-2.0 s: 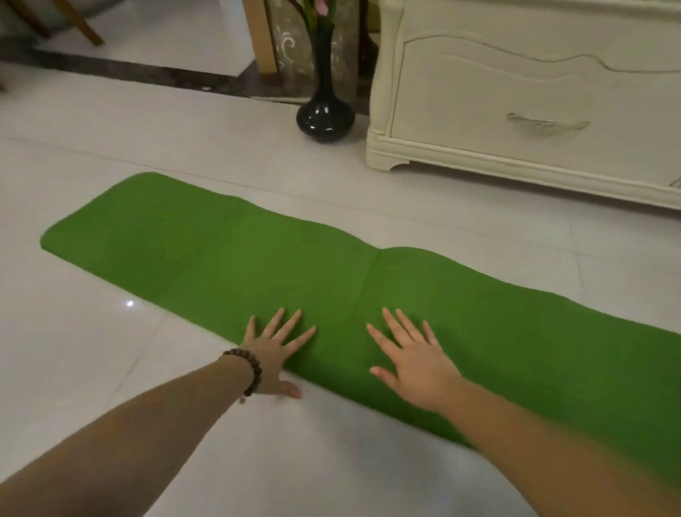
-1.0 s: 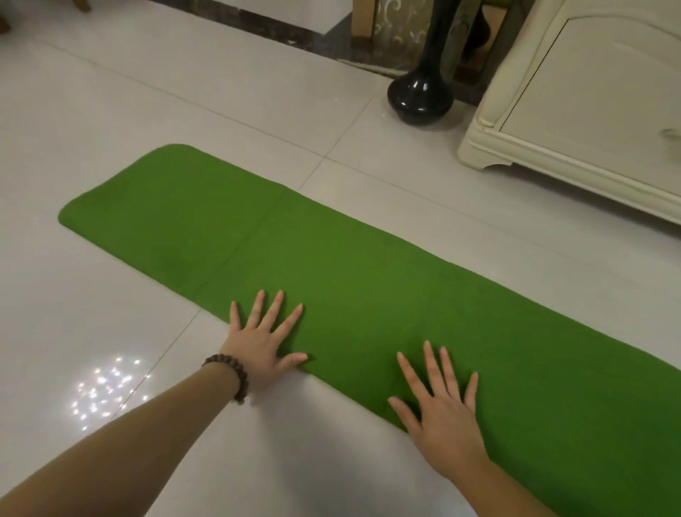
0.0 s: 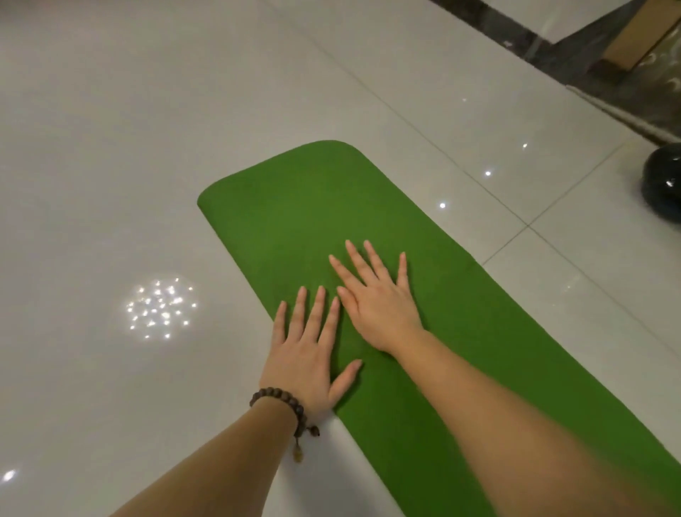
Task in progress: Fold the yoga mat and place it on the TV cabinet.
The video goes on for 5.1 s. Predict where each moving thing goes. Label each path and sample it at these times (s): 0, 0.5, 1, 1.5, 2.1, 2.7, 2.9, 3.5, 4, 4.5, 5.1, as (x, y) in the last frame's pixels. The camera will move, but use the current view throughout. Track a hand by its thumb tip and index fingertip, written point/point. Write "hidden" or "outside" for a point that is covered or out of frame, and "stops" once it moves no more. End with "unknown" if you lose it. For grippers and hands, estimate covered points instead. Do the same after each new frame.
green yoga mat: (468, 362) (395, 331) (470, 363) outside outside outside outside outside outside outside hidden
left hand: (361, 355)/(335, 299) (357, 357)/(334, 303) (355, 358)/(333, 304) (383, 369)/(356, 321) outside outside outside outside outside outside outside
right hand: (339, 287)/(334, 253) (256, 255)/(248, 217) (359, 333)/(366, 286) (440, 494)/(453, 428) outside outside outside outside unknown

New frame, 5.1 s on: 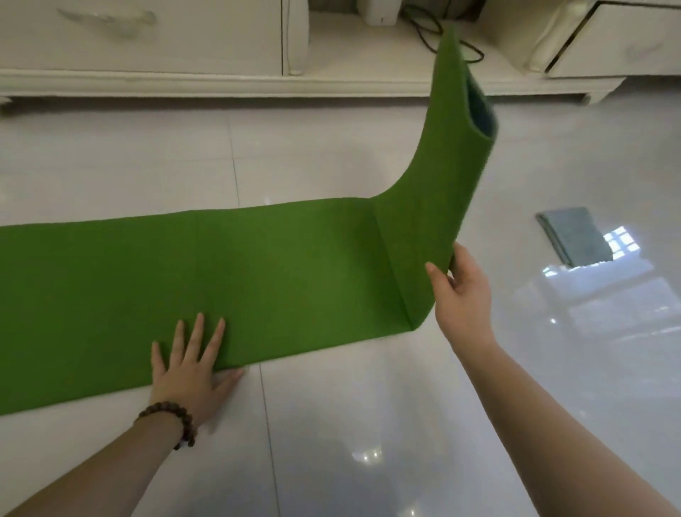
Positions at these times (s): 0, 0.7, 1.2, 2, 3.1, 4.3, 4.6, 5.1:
green yoga mat: (208, 288) (155, 297) (164, 295) (121, 301) (90, 234) outside outside (176, 255)
left hand: (243, 363)/(214, 319) (248, 368)/(229, 315) (243, 367)/(231, 322) (200, 356)/(202, 308) (177, 218)/(117, 115) outside outside (138, 176)/(117, 140)
right hand: (431, 267)/(432, 240) (298, 330)/(298, 298) (300, 335)/(296, 305) (269, 330)/(249, 294) (235, 141)/(225, 65) (48, 322)/outside (130, 313)/(85, 233) (325, 253)/(299, 184)

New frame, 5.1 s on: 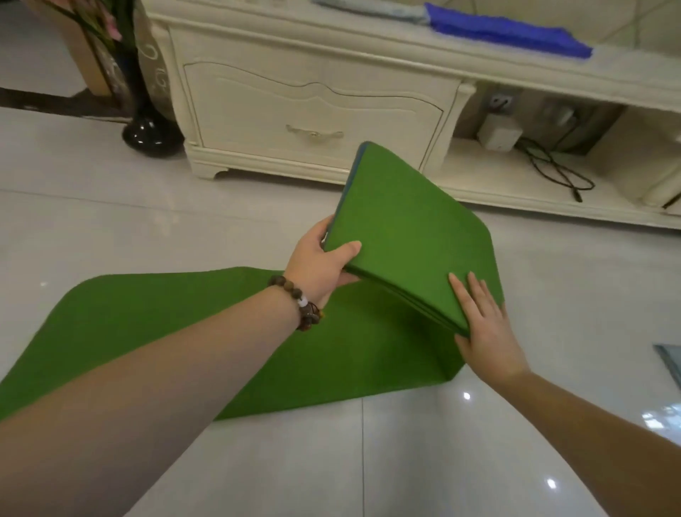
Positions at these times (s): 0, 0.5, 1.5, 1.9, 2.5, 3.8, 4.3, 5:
green yoga mat: (351, 304) (305, 324) (262, 343) (266, 344) (271, 341) (284, 232) (311, 249) (310, 252)
left hand: (357, 246)/(347, 221) (288, 310)/(274, 297) (290, 372)/(286, 338) (276, 380)/(277, 350) (302, 428)/(293, 346) (236, 255)/(224, 258) (275, 214)/(226, 121) (260, 208)/(240, 154)
right hand: (456, 331)/(455, 272) (415, 367)/(392, 324) (383, 322)/(389, 296) (381, 329)/(387, 300) (386, 317)/(400, 293) (336, 253)/(340, 205) (314, 219)/(312, 168) (354, 289)/(379, 191)

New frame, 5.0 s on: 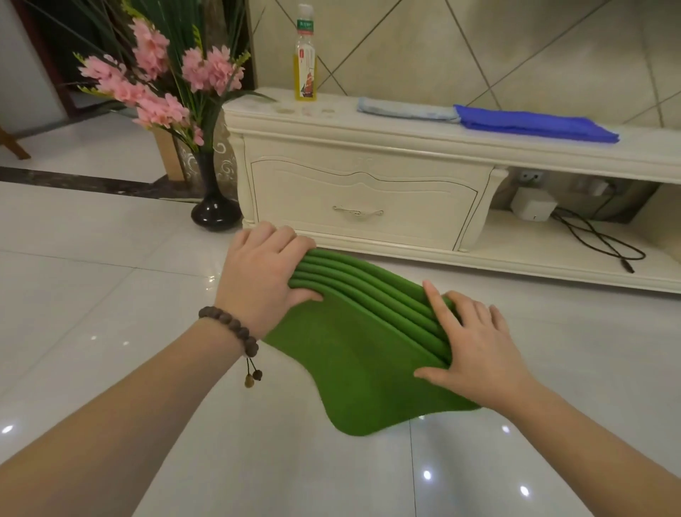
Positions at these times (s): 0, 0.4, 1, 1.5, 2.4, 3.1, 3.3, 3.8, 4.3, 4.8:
green yoga mat: (367, 336) (391, 356) (390, 383) (400, 348) (388, 406) stops
left hand: (324, 296)/(309, 249) (356, 337)/(324, 273) (354, 371)/(338, 314) (341, 336)/(332, 298) (365, 473)/(357, 438) (371, 471)/(351, 406) (361, 445)/(326, 402) (359, 450)/(323, 408) (355, 446)/(323, 404) (352, 413)/(322, 374)
right hand: (408, 372)/(430, 279) (460, 340)/(440, 274) (373, 374)/(372, 285) (476, 361)/(495, 317) outside/(446, 473) (423, 393)/(435, 362) (408, 370)/(422, 350) (312, 354)/(310, 333) (426, 351)/(440, 329) (449, 392)/(464, 367)

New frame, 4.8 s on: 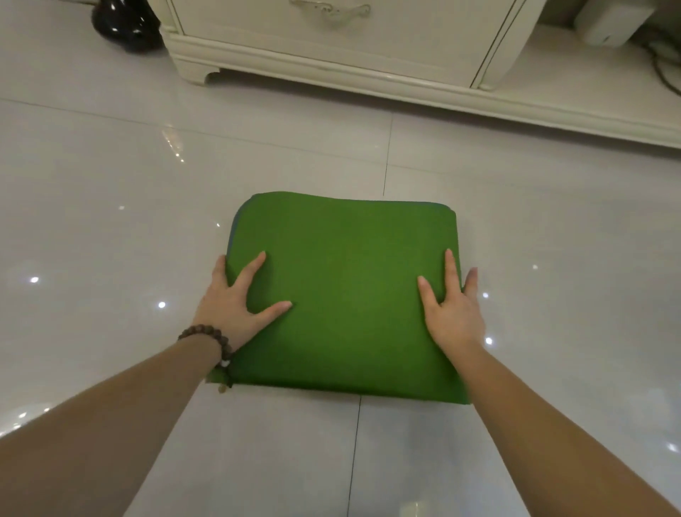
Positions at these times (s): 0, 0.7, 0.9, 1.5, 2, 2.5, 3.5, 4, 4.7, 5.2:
green yoga mat: (343, 293) (343, 320) (339, 334) hidden hidden hidden hidden hidden hidden outside
left hand: (293, 300)/(262, 252) (271, 307)/(248, 254) (222, 315)/(200, 240) unknown
right hand: (421, 278)/(448, 249) (430, 298)/(461, 261) (474, 304)/(517, 245) unknown

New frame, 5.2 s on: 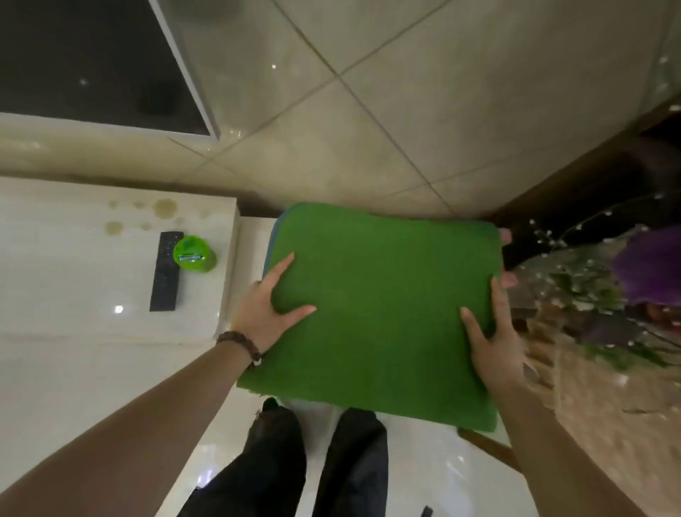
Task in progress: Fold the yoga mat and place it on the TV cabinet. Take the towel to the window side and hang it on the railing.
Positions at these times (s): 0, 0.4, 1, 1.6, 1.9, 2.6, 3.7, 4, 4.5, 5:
green yoga mat: (380, 311) (355, 271) (347, 274) (326, 271) stops
left hand: (315, 306)/(292, 252) (309, 275)/(292, 240) (302, 279)/(286, 249) (283, 271)/(268, 244) (283, 276)/(268, 249) (317, 336)/(310, 280) (306, 311)/(284, 274) (298, 291)/(269, 256) (230, 394)/(167, 323) outside
right hand: (463, 309)/(499, 274) (410, 267)/(429, 243) (386, 277)/(413, 253) (370, 273)/(396, 250) (369, 271)/(395, 249) (312, 334)/(319, 286) (350, 312)/(364, 272) (356, 300)/(374, 258) (367, 335)/(374, 273) outside/(124, 516)

